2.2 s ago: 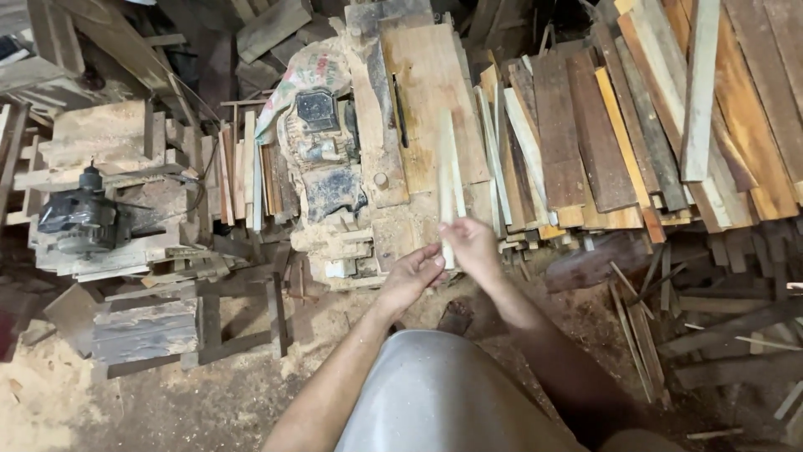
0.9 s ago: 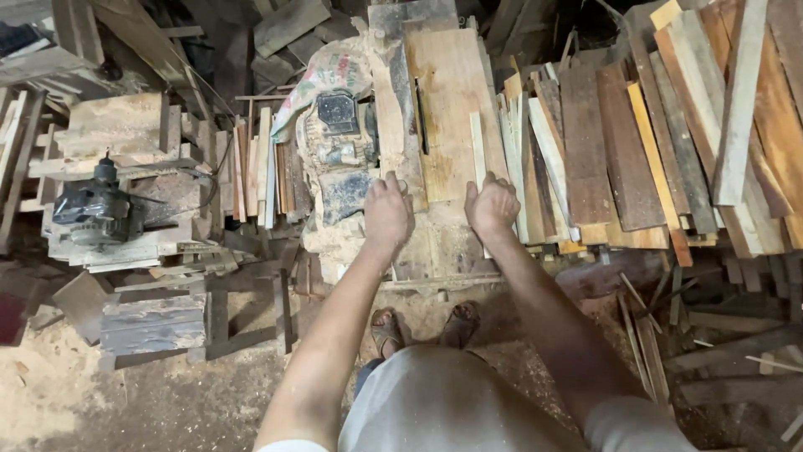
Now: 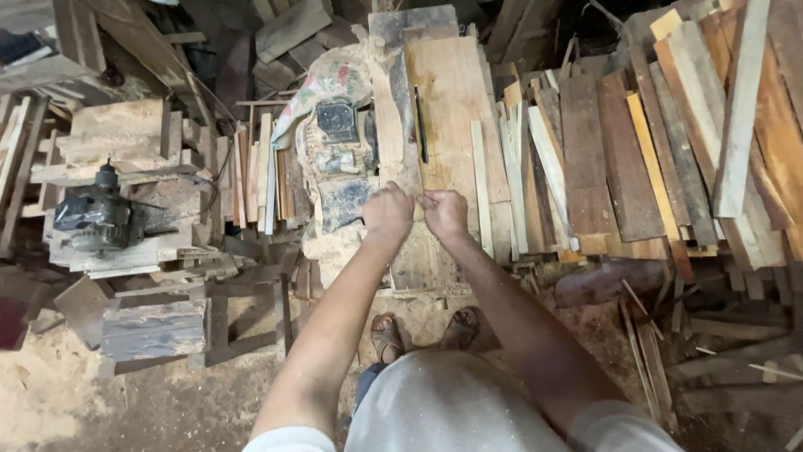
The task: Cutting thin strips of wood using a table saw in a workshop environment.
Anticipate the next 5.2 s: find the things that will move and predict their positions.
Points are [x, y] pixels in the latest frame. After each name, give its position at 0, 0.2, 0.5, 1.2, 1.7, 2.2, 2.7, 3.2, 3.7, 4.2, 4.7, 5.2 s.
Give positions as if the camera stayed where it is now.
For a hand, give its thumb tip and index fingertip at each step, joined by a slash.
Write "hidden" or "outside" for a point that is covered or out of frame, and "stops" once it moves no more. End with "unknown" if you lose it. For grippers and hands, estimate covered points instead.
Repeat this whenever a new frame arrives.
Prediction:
pale wood strip: [482, 188] [482, 188] [482, 188] [482, 188] [482, 188] [482, 188] [442, 243] [430, 228] [423, 201] [417, 176] [415, 149] [444, 273]
left hand: [415, 197]/[395, 203] [417, 199]/[395, 205] [404, 226]/[387, 213] [413, 219]/[388, 209] [408, 204]/[400, 200] [422, 207]/[404, 189] [468, 297]/[463, 308] [460, 310]/[433, 274] [447, 284]/[435, 243] [442, 257]/[431, 219] [434, 226]/[426, 193] [452, 298]/[449, 309]
right hand: [420, 201]/[420, 192] [418, 199]/[420, 191] [419, 199]/[421, 191] [420, 197]/[423, 189] [423, 200]/[423, 192] [453, 193]/[457, 184] [435, 242]/[442, 232] [435, 214]/[433, 209] [433, 217]/[433, 212] [430, 208]/[431, 203] [427, 179]/[428, 174] [452, 265]/[441, 251]

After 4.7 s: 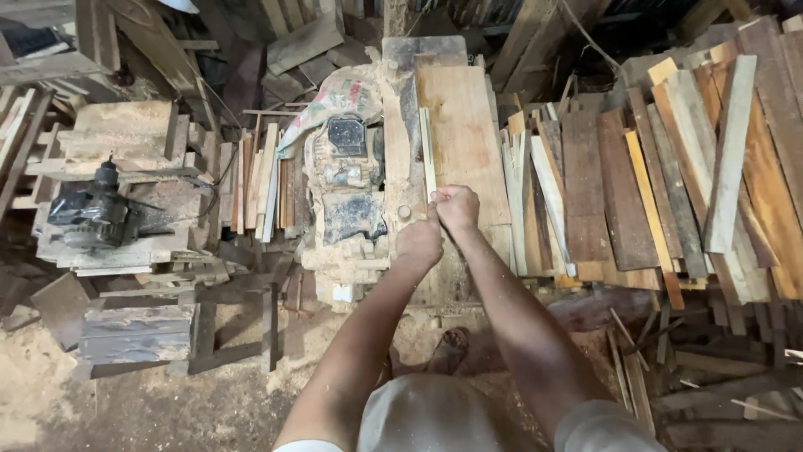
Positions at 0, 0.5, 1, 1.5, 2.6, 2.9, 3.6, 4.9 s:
pale wood strip: [429, 166] [453, 282] [448, 256] [435, 231] [430, 167] [430, 166] [469, 237] [480, 211]
left hand: [438, 242]/[432, 210] [456, 313]/[451, 325] [462, 318]/[451, 309] [451, 324]/[439, 278] [444, 247]/[434, 211] [447, 253]/[441, 221] [470, 287]/[467, 285] [491, 265]/[477, 256]
right hand: [432, 196]/[433, 191] [456, 281]/[446, 267] [439, 247]/[442, 239] [431, 223]/[435, 217] [431, 198]/[434, 196] [433, 205]/[436, 207] [492, 237]/[503, 235] [528, 239]/[527, 239]

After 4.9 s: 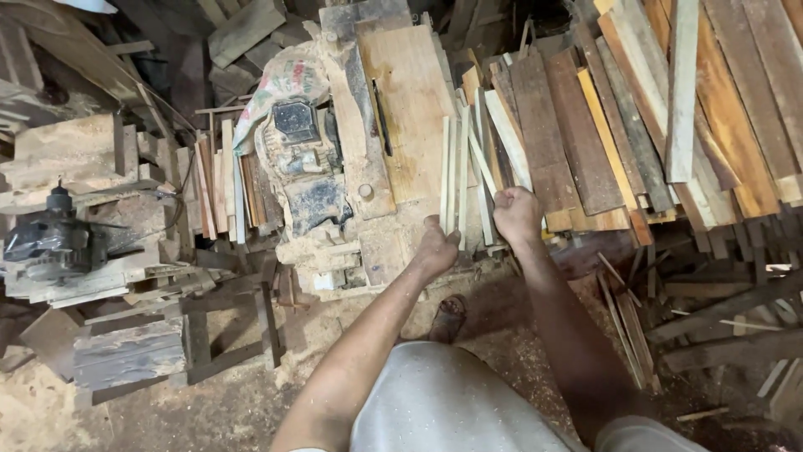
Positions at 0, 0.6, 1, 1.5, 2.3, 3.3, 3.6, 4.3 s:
pale wood strip: [444, 178] [437, 174] [451, 174] [468, 173] stops
pale wood strip with a dark side: [483, 163] [503, 153] [475, 166] [421, 222] [398, 207] [386, 163] [380, 143] [414, 276]
left hand: [459, 231]/[445, 225] [464, 231]/[446, 224] [469, 226]/[456, 227] [425, 267]/[429, 277] [420, 293]/[407, 258] [405, 243]/[397, 211] [401, 222]/[393, 192] [422, 310]/[425, 329]
right hand: [495, 200]/[494, 200] [498, 227]/[505, 233] [476, 237]/[481, 230] [425, 221]/[427, 226] [395, 191]/[393, 196] [398, 196]/[396, 193] [393, 176]/[392, 173] [423, 275]/[411, 256]

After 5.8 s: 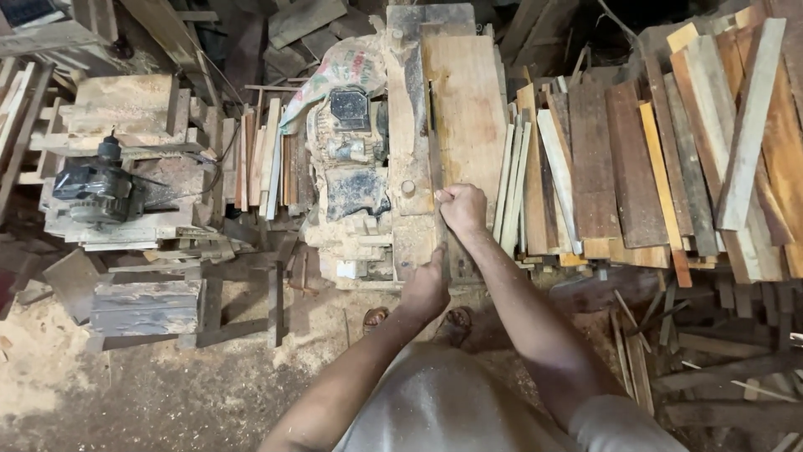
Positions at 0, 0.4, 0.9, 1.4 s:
pale wood strip with a dark side: [438, 201] [436, 172] [433, 144] [443, 226]
left hand: [447, 287]/[444, 252] [442, 258]/[440, 228] [438, 219]/[437, 193] [450, 290]/[439, 283]
right hand: [438, 196]/[437, 194] [441, 213]/[441, 210] [440, 181]/[438, 180] [445, 278]/[450, 272]

